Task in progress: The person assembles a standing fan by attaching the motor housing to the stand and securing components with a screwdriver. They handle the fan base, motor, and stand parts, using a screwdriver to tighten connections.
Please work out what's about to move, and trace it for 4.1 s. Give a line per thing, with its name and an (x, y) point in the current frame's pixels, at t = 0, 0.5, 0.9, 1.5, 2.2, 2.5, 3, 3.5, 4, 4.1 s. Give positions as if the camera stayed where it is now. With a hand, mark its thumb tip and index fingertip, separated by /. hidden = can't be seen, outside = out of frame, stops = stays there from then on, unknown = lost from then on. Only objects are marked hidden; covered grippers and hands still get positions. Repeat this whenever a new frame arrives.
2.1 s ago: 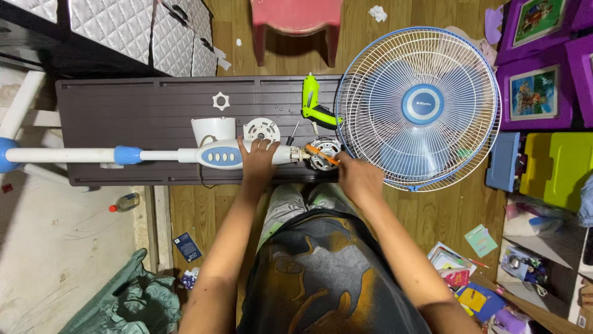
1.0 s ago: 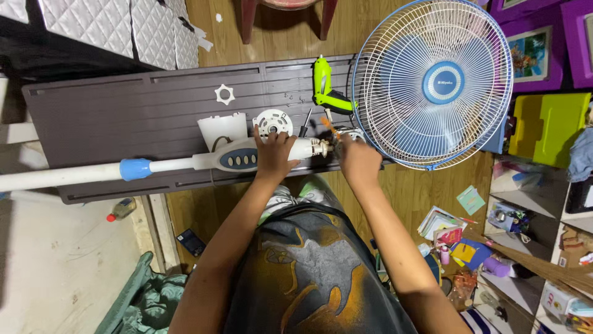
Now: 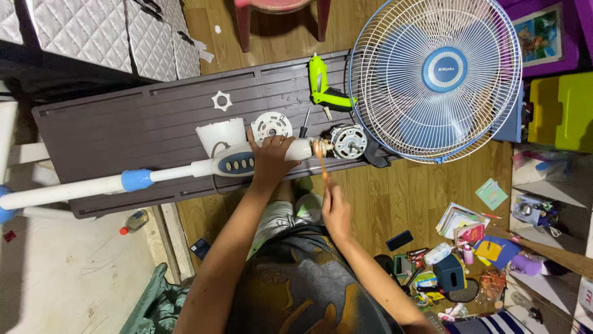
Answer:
orange toothbrush: (322, 165) (319, 157) (345, 171) (344, 165) (354, 168) (358, 195) (315, 120) (277, 83) (273, 86) (273, 87)
white vented motor cover: (221, 135) (221, 135) (221, 135) (221, 135) (221, 135) (221, 135) (227, 129) (237, 136) (242, 129) (241, 128)
left hand: (300, 164)/(294, 138) (298, 161)/(293, 137) (297, 159)/(290, 133) (298, 158)/(291, 134) (297, 158)/(290, 133) (297, 159)/(284, 126) (228, 122)/(222, 117) (218, 119)/(217, 122) (238, 124)/(237, 124) (235, 122)/(236, 125)
right hand: (327, 191)/(329, 183) (322, 184)/(322, 168) (351, 192)/(352, 181) (344, 182)/(345, 175) (360, 177)/(360, 174) (365, 198)/(367, 189) (343, 124)/(345, 115) (307, 89)/(304, 80) (304, 93)/(298, 86) (304, 94)/(298, 87)

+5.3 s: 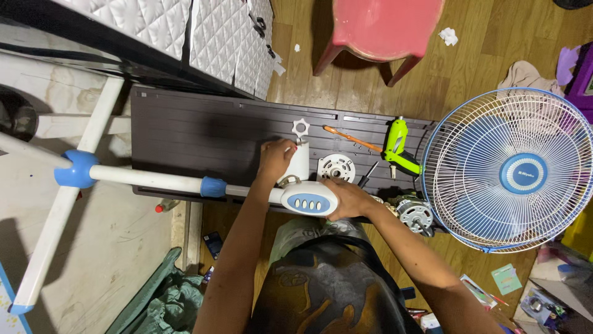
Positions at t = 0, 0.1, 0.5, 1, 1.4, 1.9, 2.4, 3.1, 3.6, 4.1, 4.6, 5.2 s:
white vented motor cover: (296, 162) (292, 160) (282, 156) (282, 158) (281, 163) (279, 162) (297, 165) (311, 180) (304, 170) (305, 169) (366, 140) (442, 151)
white and blue fan stand with motor: (308, 201) (307, 202) (309, 203) (310, 204) (313, 204) (314, 203) (311, 202) (314, 200) (314, 202) (320, 197) stops
left hand: (295, 149)/(294, 149) (291, 143)/(290, 144) (276, 138)/(275, 138) (273, 142)/(272, 143) (266, 151)/(267, 152) (265, 150)/(265, 153) (270, 158)/(276, 159) (292, 178)/(299, 174) (295, 172)/(300, 169) (292, 171)/(296, 169) (327, 140)/(337, 136) (378, 142)/(373, 156)
right hand: (330, 220)/(320, 181) (332, 220)/(320, 182) (330, 219)/(319, 181) (329, 218)/(318, 181) (330, 220)/(319, 182) (328, 216)/(322, 181) (323, 214)/(327, 182) (324, 210)/(338, 180) (323, 210)/(335, 180) (340, 208)/(345, 176) (380, 176)/(425, 132) (499, 162)/(467, 143)

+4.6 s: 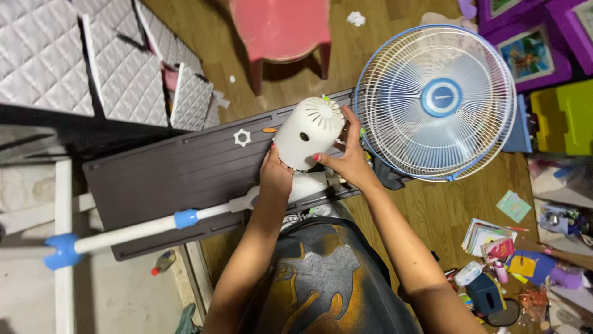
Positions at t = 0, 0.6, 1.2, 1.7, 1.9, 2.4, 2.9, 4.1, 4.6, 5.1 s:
white vented motor cover: (309, 134) (382, 121) (396, 127) (402, 141) (404, 145) (408, 163) (388, 189) (360, 167) (360, 166) (357, 156)
white and blue fan stand with motor: (264, 198) (264, 198) (266, 174) (253, 176) (253, 175) (258, 170) (259, 165) (262, 164) (265, 164) (275, 163)
left hand: (274, 146)/(283, 139) (316, 131)/(319, 146) (332, 177)/(327, 143) (314, 167)/(314, 155) (312, 168)/(314, 154) (320, 167)/(320, 152) (321, 174)/(323, 153) (319, 177)/(322, 157) (321, 178)/(328, 152) (323, 180)/(348, 148)
right hand: (315, 158)/(345, 108) (422, 113)/(395, 107) (440, 115)/(401, 114) (443, 132)/(406, 129) (445, 138)/(410, 132) (449, 163)/(416, 151) (419, 201)/(394, 187) (380, 173)/(365, 160) (377, 168)/(364, 160) (374, 157)/(359, 148)

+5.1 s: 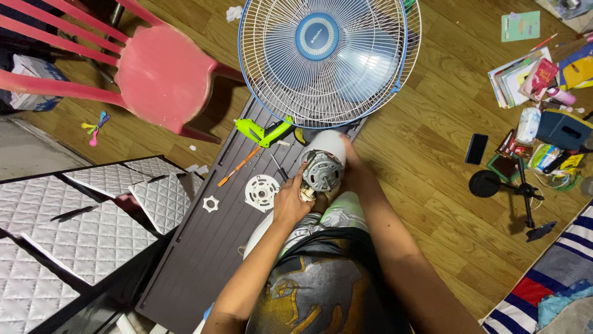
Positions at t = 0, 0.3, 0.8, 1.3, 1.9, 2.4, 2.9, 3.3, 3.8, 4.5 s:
white vented motor cover: (327, 148) (321, 153) (321, 163) (321, 165) (321, 163) (322, 162) (323, 158) (325, 157) (326, 159) (325, 165)
white and blue fan stand with motor: (255, 241) (255, 241) (255, 242) (257, 241) (257, 241) (258, 240) (260, 247) (259, 250) (255, 254) (255, 254)
left hand: (312, 204)/(303, 162) (312, 201)/(295, 172) (309, 193)/(290, 169) (311, 190)/(291, 170) (313, 189)/(292, 169) (314, 192)/(292, 170) (315, 193)/(293, 171) (318, 196)/(292, 174) (314, 196)/(287, 176) (313, 199)/(291, 175)
right hand: (340, 135)/(323, 140) (336, 141)/(319, 146) (329, 149)/(314, 153) (326, 149)/(314, 154) (334, 149)/(316, 155) (334, 147)/(317, 155) (337, 148)/(321, 153) (335, 147)/(320, 151) (340, 149)/(325, 153) (340, 161)/(328, 164)

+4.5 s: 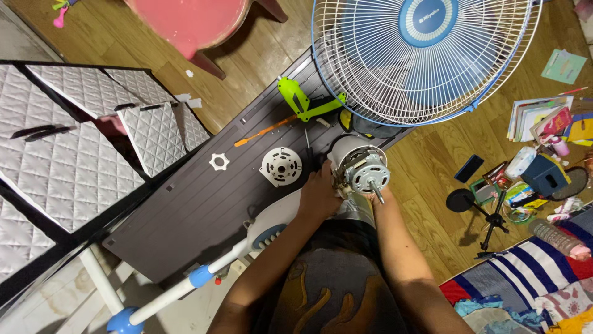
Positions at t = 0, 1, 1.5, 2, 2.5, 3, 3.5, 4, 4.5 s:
white vented motor cover: (352, 155) (352, 158) (348, 161) (342, 158) (369, 167) (369, 166) (365, 160) (365, 158) (401, 167)
white and blue fan stand with motor: (268, 234) (272, 230) (276, 236) (275, 233) (280, 235) (284, 231) (280, 231) (284, 226) (302, 195)
left hand: (346, 196)/(330, 163) (353, 192)/(339, 166) (347, 197)/(337, 175) (345, 196)/(333, 176) (351, 189)/(339, 168) (353, 191)/(339, 174) (348, 191)/(330, 169) (354, 191)/(350, 188) (387, 179)/(382, 175)
right hand: (370, 156)/(356, 155) (360, 162)/(350, 162) (364, 155)/(349, 156) (367, 154)/(358, 156) (376, 192)/(372, 147) (383, 185)/(370, 146) (389, 174)/(378, 143) (393, 152)/(379, 141) (387, 155)/(384, 148)

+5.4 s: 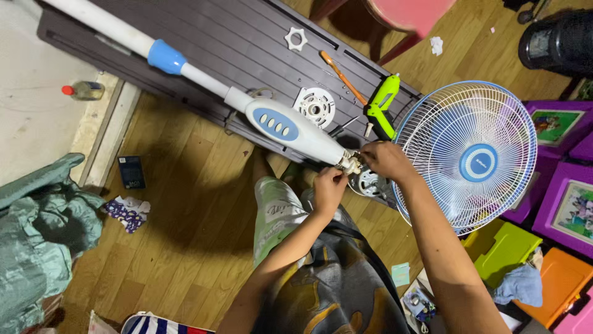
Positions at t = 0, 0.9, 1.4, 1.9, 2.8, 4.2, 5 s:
white vented motor cover: (372, 176) (363, 168) (362, 160) (363, 157) (352, 170) (356, 150) (352, 151)
white and blue fan stand with motor: (275, 123) (269, 138) (266, 136) (269, 136) (262, 134) (268, 111) (266, 112)
left hand: (345, 176)/(341, 173) (348, 186)/(341, 180) (347, 185)/(341, 179) (349, 185)/(345, 173) (343, 183)/(336, 178) (315, 155)/(331, 128) (317, 151)/(327, 131)
right hand: (364, 157)/(362, 153) (361, 164)/(356, 159) (364, 163)/(359, 157) (364, 166)/(360, 160) (371, 162)/(366, 164) (375, 150)/(353, 153) (371, 147)/(348, 154)

